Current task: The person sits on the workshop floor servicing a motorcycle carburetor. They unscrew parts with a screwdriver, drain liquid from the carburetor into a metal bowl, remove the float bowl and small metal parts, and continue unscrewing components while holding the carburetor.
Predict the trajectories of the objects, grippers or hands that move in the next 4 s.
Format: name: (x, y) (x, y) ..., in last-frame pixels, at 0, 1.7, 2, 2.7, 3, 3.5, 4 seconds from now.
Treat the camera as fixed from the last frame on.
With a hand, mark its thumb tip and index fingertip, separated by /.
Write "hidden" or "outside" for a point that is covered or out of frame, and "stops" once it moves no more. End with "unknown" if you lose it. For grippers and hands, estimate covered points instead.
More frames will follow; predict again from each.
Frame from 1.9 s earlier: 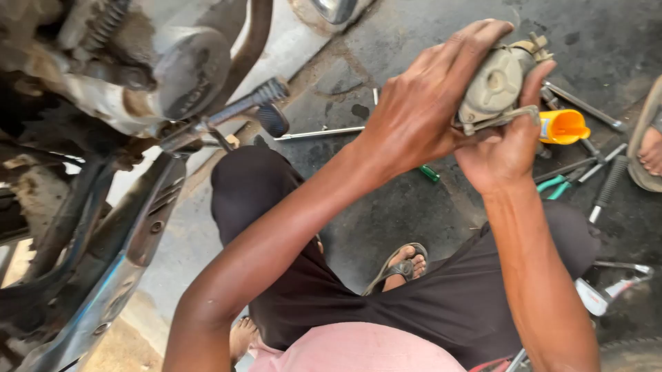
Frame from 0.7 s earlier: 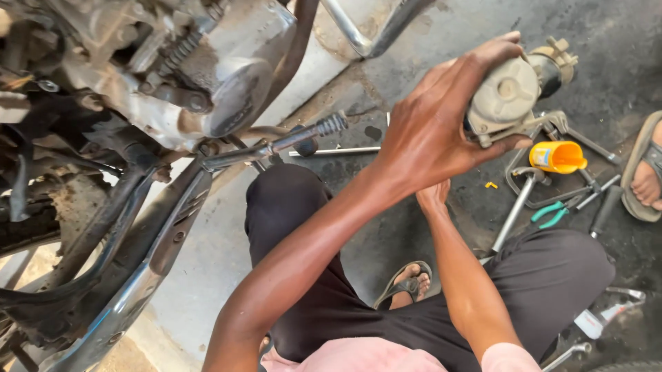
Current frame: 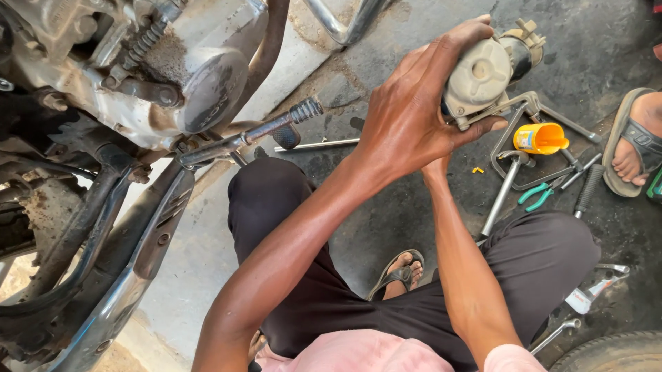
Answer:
grey metal carburetor: (486, 72) (393, 180) (385, 185) (376, 188) stops
green screwdriver handle: hidden hidden hidden (466, 104) (463, 108) (446, 114) (384, 104)
yellow-sleeved screwdriver shaft: hidden hidden hidden (489, 78) (497, 71) (477, 40) (470, 79)
left hand: (497, 128)/(484, 30) (407, 199)/(390, 174) (404, 196)/(384, 177) (483, 117)/(462, 83) (479, 119)/(456, 99) (443, 109)/(444, 114) (401, 106)/(388, 86)

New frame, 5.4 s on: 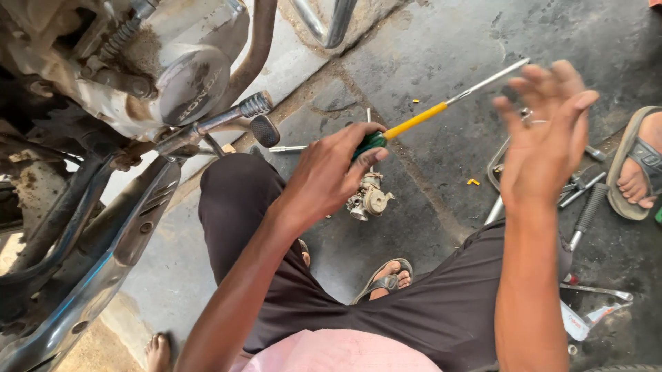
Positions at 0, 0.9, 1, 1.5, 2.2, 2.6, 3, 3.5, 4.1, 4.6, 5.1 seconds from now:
grey metal carburetor: (368, 198) (368, 198) hidden hidden hidden (379, 191) (384, 198) (396, 181) (446, 100) (478, 110) (419, 133)
green screwdriver handle: (368, 145) (400, 185) (397, 179) (404, 172) (440, 150) (476, 148) (482, 150) (486, 168) (429, 174) (457, 173) (472, 186)
yellow-sleeved screwdriver shaft: (440, 107) (454, 154) (453, 149) (450, 145) (513, 92) (546, 85) (553, 84) (555, 86) (486, 71) (532, 76) (498, 95)
left hand: (388, 152)/(381, 133) (413, 174)/(424, 187) (416, 175)/(416, 168) (413, 180)/(405, 161) (423, 151)/(420, 124) (390, 228)/(389, 184) (372, 210)/(373, 176) (399, 198)/(372, 162) (442, 133)/(402, 52) (384, 87)/(400, 74) (401, 100)/(435, 95)
right hand: (558, 94)/(554, 60) (565, 96)/(517, 125) (562, 98)/(517, 120) (541, 103)/(496, 124) (471, 105)/(445, 110) (517, 98)/(498, 98) (525, 97)/(505, 98) (524, 98)/(503, 111) (490, 107)/(431, 85) (513, 110)/(458, 102) (471, 116)/(464, 110)

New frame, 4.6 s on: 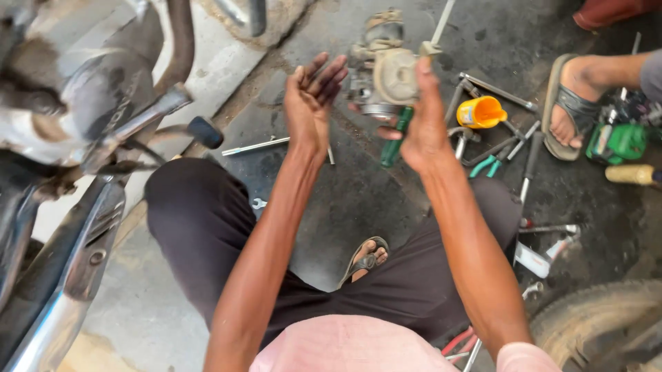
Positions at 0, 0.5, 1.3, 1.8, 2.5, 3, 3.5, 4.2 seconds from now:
grey metal carburetor: (389, 72) (367, 95) (335, 126) (381, 125) (380, 134) (362, 121) (366, 102) (340, 113)
green screwdriver handle: (395, 139) (412, 149) (422, 158) (428, 164) (411, 165) (401, 167) (387, 156) (392, 172)
yellow-sleeved screwdriver shaft: (439, 31) (413, 55) (374, 81) (376, 90) (366, 102) (363, 83) (376, 67) (404, 90)
left hand: (312, 71)/(327, 55) (338, 81)/(368, 69) (353, 88)/(379, 80) (358, 107)/(369, 113) (371, 131)/(373, 136) (341, 97)/(368, 93) (337, 83)/(373, 92) (317, 87)/(342, 89)
right hand: (428, 67)/(382, 71) (392, 81)/(390, 78) (337, 122)/(375, 97) (361, 118)/(386, 121) (363, 116)/(369, 128) (402, 79)/(364, 113) (382, 79)/(359, 96) (382, 101)/(376, 108)

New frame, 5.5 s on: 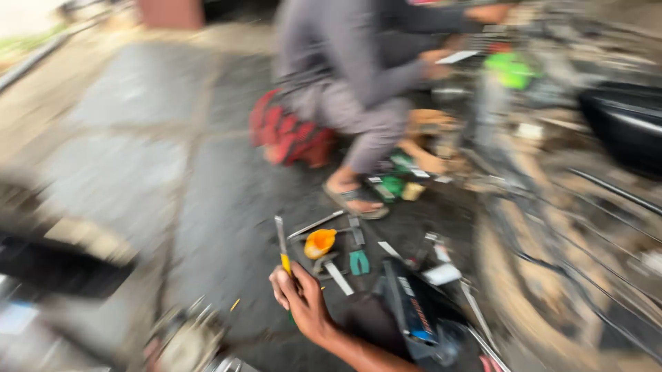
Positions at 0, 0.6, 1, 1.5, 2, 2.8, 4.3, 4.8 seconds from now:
grey metal carburetor: (194, 346) (241, 322) (266, 309) (234, 344) (262, 353) (253, 370) outside outside
green screwdriver handle: hidden (540, 214) (439, 6) (381, 208) (335, 367) hidden hidden hidden
yellow-sleeved screwdriver shaft: (284, 255) (621, 139) (500, 172) (318, 222) (285, 303) (293, 316) (287, 343) (315, 324)
left hand: (190, 354)/(217, 338) (275, 294)/(292, 290) (239, 302)/(264, 287) (200, 346)/(223, 322) (220, 345)/(255, 327) (215, 364)/(247, 338) outside/(228, 363) outside/(234, 355)
right hand: (280, 273)/(274, 282) (580, 163)/(562, 168) outside (347, 268)/(328, 243) (281, 322)/(280, 324) (285, 340)/(284, 333) (291, 366)/(306, 355) (316, 348)/(311, 341)

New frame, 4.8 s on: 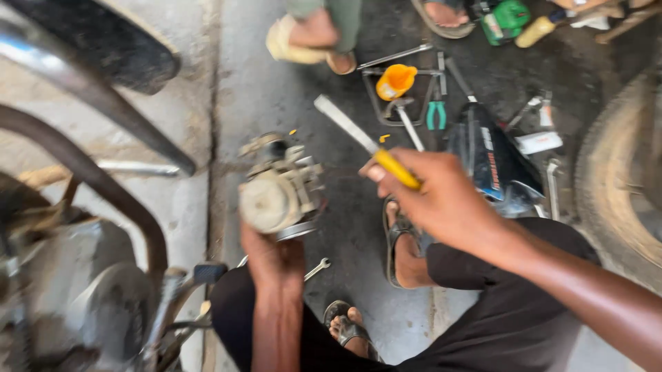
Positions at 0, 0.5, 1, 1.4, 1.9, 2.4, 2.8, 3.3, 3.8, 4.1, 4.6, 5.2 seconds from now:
grey metal carburetor: (278, 194) (290, 198) (289, 196) (299, 198) (300, 200) (297, 203) (303, 196) (301, 199) (294, 205) (300, 204) stops
yellow-sleeved screwdriver shaft: (379, 155) (360, 151) (360, 151) (344, 172) (343, 184) (338, 187) (342, 178) (345, 189) (338, 195) (342, 191) (342, 196) (347, 186)
left hand: (240, 193)/(267, 174) (242, 200)/(281, 178) (241, 196)/(284, 177) (257, 193)/(294, 180) (260, 196)/(291, 183) (258, 196)/(293, 185) (263, 191)/(296, 179) (261, 192)/(301, 180) (255, 197)/(287, 188) (258, 198)/(289, 188) stops
right hand: (374, 182)/(366, 175) (353, 188)/(340, 170) (351, 190)/(339, 172) (346, 210)/(341, 167) (340, 215)/(340, 169) (337, 208)/(337, 174) (339, 207)/(342, 164) (345, 215)/(349, 181) (332, 208)/(340, 186) (336, 202)/(347, 201) (331, 203)/(335, 200) (335, 202)/(346, 186)

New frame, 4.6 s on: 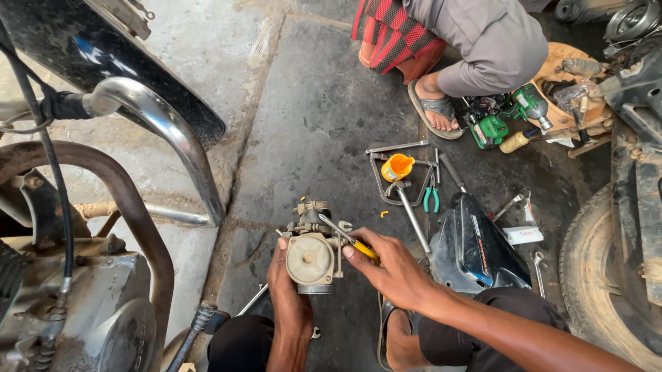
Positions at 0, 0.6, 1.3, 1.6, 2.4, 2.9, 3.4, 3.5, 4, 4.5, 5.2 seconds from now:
grey metal carburetor: (313, 251) (315, 252) (316, 252) (311, 250) (299, 243) (289, 236) (288, 230) (287, 229) (293, 231) (303, 235) (331, 191)
green screwdriver handle: hidden hidden (393, 304) (391, 301) hidden hidden outside (394, 82) (369, 257) (367, 260) (371, 245)
yellow-sleeved screwdriver shaft: (355, 243) (358, 235) (353, 233) (357, 228) hidden hidden hidden outside (316, 181) (322, 183) (345, 147)
left hand: (279, 243)/(304, 235) (280, 243)/(307, 237) (281, 242)/(309, 236) (277, 242)/(307, 236) (265, 239)/(298, 232) (255, 234)/(285, 223) (254, 232)/(284, 219) (252, 232)/(282, 218) (263, 235)/(291, 224) (267, 235)/(300, 224) (279, 234)/(298, 225)
right hand: (345, 248)/(348, 247) (348, 248)/(357, 235) (348, 245)/(356, 259) (356, 237)/(357, 257) unknown

